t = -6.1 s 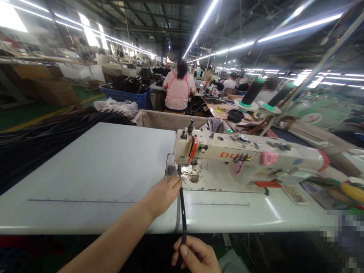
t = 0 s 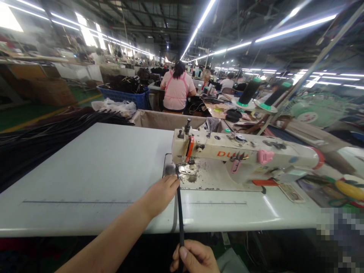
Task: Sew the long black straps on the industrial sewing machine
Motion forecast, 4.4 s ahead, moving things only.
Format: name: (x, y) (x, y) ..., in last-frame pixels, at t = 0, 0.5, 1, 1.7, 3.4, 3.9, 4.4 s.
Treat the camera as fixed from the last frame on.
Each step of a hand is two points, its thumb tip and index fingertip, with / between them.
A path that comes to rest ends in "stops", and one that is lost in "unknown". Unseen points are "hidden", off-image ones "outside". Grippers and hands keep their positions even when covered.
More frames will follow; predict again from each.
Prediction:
long black strap: (180, 215) (180, 213) (181, 213) (180, 215) (178, 208) (177, 202) (179, 210)
left hand: (175, 188)/(179, 187) (175, 186)/(181, 179) (176, 188)/(180, 186) (176, 188)/(180, 186) (173, 188)/(180, 185) (169, 188)/(176, 188) (174, 188)/(180, 185)

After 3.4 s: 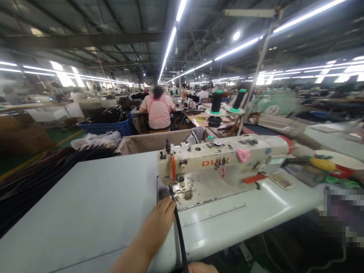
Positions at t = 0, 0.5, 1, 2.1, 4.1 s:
long black strap: (180, 234) (178, 227) (181, 236) (182, 238) (182, 244)
left hand: (171, 211)/(177, 206) (167, 213)/(174, 210) (172, 211)/(177, 206) (165, 209)/(175, 199) (171, 211)/(177, 206)

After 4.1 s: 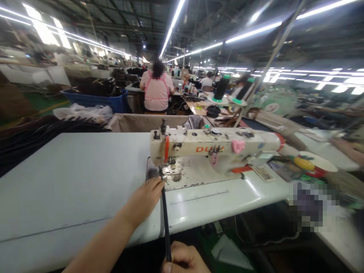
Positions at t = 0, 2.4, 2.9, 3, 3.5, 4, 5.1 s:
long black strap: (166, 219) (167, 223) (169, 223) (169, 222) (174, 211) (163, 217) (169, 218)
left hand: (158, 191)/(165, 187) (161, 190)/(164, 188) (161, 190)/(164, 188) (160, 190)/(164, 188) (154, 188)/(165, 180) (151, 186)/(161, 177) (160, 191)/(165, 183)
right hand: (161, 272)/outside outside unknown

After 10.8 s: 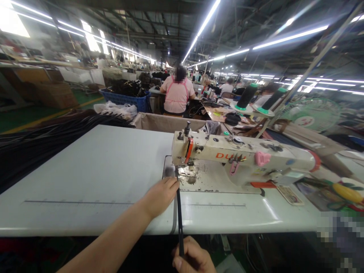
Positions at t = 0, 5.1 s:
right hand: (176, 259)/(173, 265) (177, 255)/(171, 258)

